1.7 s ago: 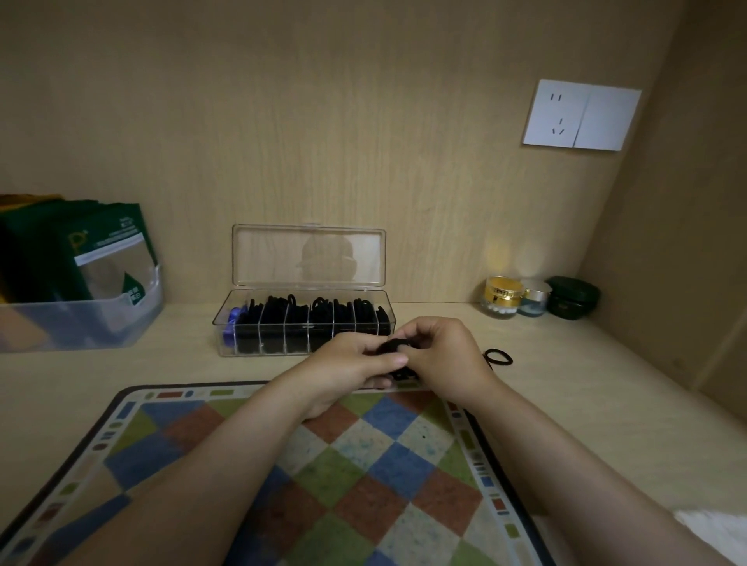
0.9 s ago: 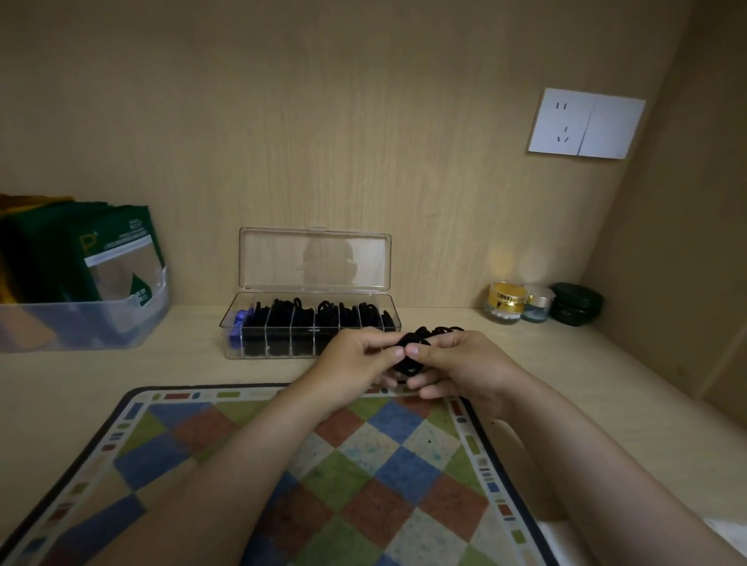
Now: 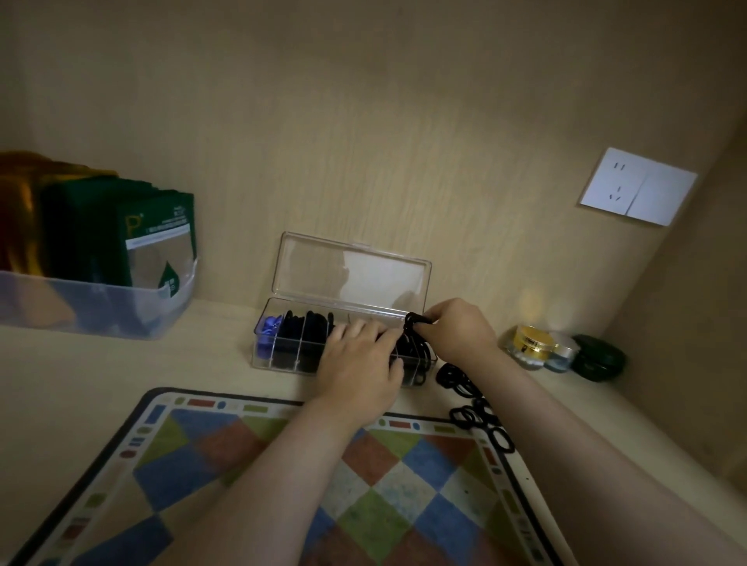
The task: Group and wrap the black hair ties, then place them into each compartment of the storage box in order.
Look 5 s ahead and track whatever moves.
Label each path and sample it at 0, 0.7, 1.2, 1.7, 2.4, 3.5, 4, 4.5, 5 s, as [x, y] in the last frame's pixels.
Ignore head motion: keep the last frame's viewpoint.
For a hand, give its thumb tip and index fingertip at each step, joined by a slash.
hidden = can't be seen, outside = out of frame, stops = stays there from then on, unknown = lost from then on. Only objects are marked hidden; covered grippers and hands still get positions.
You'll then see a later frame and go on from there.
bunch of black hair ties: [416, 335] [416, 338] [417, 342] [415, 345] [429, 359] stops
bunch of black hair ties: [455, 379] [455, 379] [455, 379] [455, 379] [455, 379] [455, 379] [467, 384] [472, 333] [467, 329]
left hand: [402, 349]/[402, 317] [422, 345]/[424, 309] [424, 345]/[425, 315] [430, 358]/[424, 314] [437, 337]/[434, 307] [463, 340]/[471, 343] [456, 331]/[471, 326] [460, 323]/[470, 318] [473, 320]/[479, 316]
right hand: [413, 321]/[416, 331] [420, 330]/[417, 322] [433, 324]/[414, 325] [442, 324]/[420, 324] [477, 331]/[457, 327] [490, 343]/[481, 341] [477, 380]/[457, 376] [477, 334]/[475, 339] [472, 327]/[468, 325]

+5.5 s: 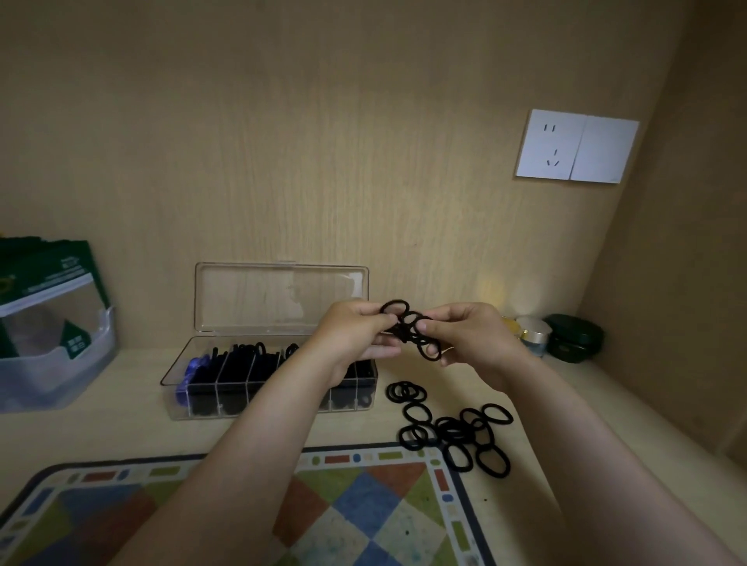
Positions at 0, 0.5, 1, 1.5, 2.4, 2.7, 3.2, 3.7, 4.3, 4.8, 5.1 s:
bunch of black hair ties: [410, 329] [411, 324] [394, 332] [320, 344] [255, 340] [255, 351] [241, 361] [244, 363] [269, 361] stops
bunch of black hair ties: [430, 425] [430, 425] [430, 425] [430, 425] [430, 425] [430, 425] [430, 425] [430, 425] [430, 425] [430, 425] [427, 410]
left hand: [395, 319]/[404, 312] [400, 322]/[417, 319] [397, 333]/[399, 309] [318, 334]/[328, 321] [230, 330]/[254, 318] [246, 342]/[267, 326] [229, 351]/[257, 323] [242, 353]/[263, 337] [280, 331]/[301, 318] [403, 369]/[411, 374] [405, 391]/[411, 390]
right hand: [419, 327]/[416, 327] [413, 317]/[411, 319] [396, 326]/[391, 326] [322, 340]/[316, 347] [257, 341]/[271, 340] [271, 350]/[281, 345] [261, 360]/[265, 374] [275, 345]/[255, 349] [365, 328]/[333, 328] [431, 394]/[407, 393] [428, 407]/[428, 404]

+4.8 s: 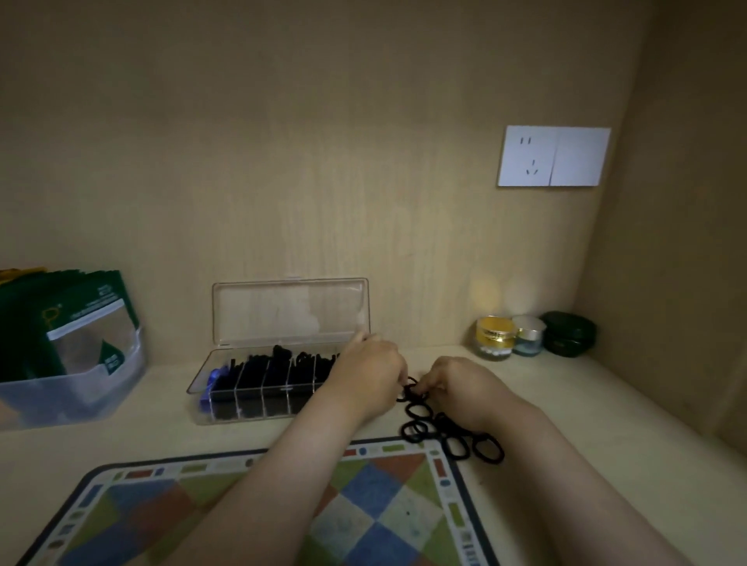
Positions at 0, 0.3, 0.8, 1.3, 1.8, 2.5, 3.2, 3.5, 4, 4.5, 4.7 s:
bunch of black hair ties: [421, 411] [426, 406] [424, 403] [424, 363] [404, 371] [375, 431] [372, 417] [383, 413] [389, 412] [409, 415] [406, 418]
left hand: [403, 370]/[411, 375] [407, 390]/[413, 390] [408, 353]/[414, 353] [418, 339]/[426, 343] [404, 357]/[416, 346] [380, 418]/[394, 410] [374, 404]/[386, 394] [390, 400]/[395, 392] [385, 408]/[399, 389] [401, 400]/[422, 386] [400, 405]/[417, 385]
right hand: [430, 392]/[409, 392] [428, 404]/[429, 402] [425, 398]/[429, 405] [431, 351]/[428, 363] [430, 415]/[428, 414] [397, 403]/[393, 392] [414, 367]/[409, 369] [390, 396]/[384, 400] [395, 411]/[393, 394] [454, 419]/[438, 406] [452, 421]/[446, 417]

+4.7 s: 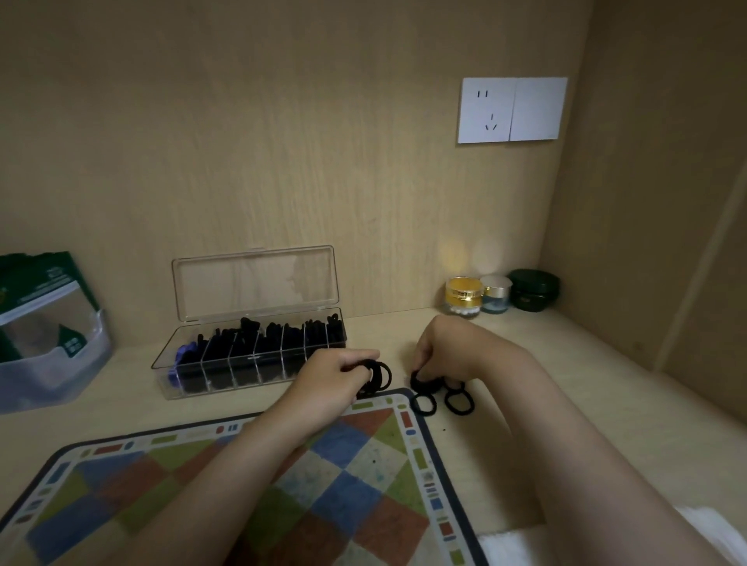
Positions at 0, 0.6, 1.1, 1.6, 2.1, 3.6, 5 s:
bunch of black hair ties: [372, 377] [357, 362] [343, 355] [329, 339] [292, 300] [293, 335] [293, 327]
bunch of black hair ties: [444, 399] [444, 399] [444, 399] [444, 399] [444, 399] hidden [449, 382]
left hand: [366, 365]/[383, 345] [357, 354]/[364, 344] [343, 347]/[346, 328] [315, 337]/[321, 319] [229, 303]/[246, 286] [272, 326]/[288, 303] [425, 380]/[431, 385]
right hand: [419, 377]/[413, 373] [358, 355]/[357, 357] [344, 346]/[345, 346] [323, 335]/[317, 338] [282, 299]/[297, 303] [297, 323]/[286, 337] [460, 358]/[445, 357]

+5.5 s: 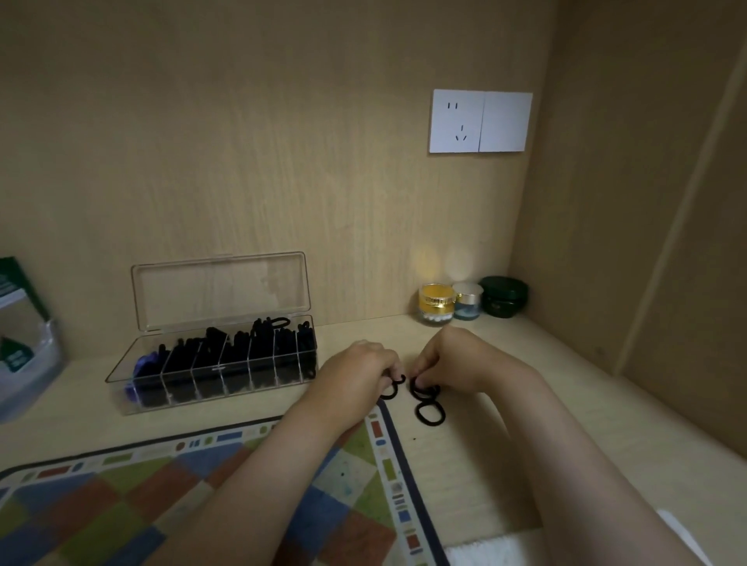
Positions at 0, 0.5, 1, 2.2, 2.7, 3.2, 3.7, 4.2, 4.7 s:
bunch of black hair ties: [425, 396] [431, 407] [407, 385] [294, 314] [228, 292] [211, 326] [223, 333] [224, 346] [224, 346]
left hand: [390, 372]/[401, 371] [385, 371]/[388, 371] [378, 369]/[388, 366] [299, 309]/[302, 301] [201, 291]/[220, 281] [222, 323]/[233, 312] [229, 327]/[233, 337] [243, 328]/[242, 344] [239, 325]/[251, 331]
right hand: [417, 379]/[408, 377] [424, 396]/[411, 393] [411, 371]/[403, 375] [306, 313]/[304, 315] [245, 287]/[255, 290] [228, 323]/[249, 319] [287, 310]/[273, 315] [287, 303]/[284, 304] [284, 320]/[293, 335]

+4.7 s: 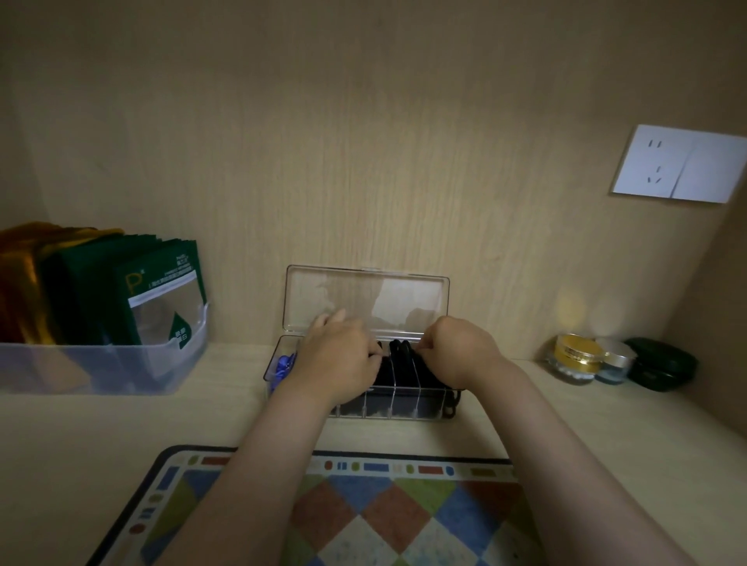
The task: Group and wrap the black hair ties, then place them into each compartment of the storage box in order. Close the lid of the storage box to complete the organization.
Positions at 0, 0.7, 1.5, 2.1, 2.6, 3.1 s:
clear storage box lid: [366, 302] [366, 302] [370, 305] [370, 319] [365, 364] [360, 362]
left hand: [384, 344]/[388, 351] [380, 342]/[388, 341] [303, 289]/[280, 262] [292, 300]/[302, 281] [278, 376]/[291, 346] [287, 388]/[294, 343]
right hand: [420, 346]/[430, 365] [417, 356]/[433, 375] [445, 302]/[457, 275] [449, 318]/[443, 307] [449, 388]/[434, 349] [431, 393]/[428, 343]

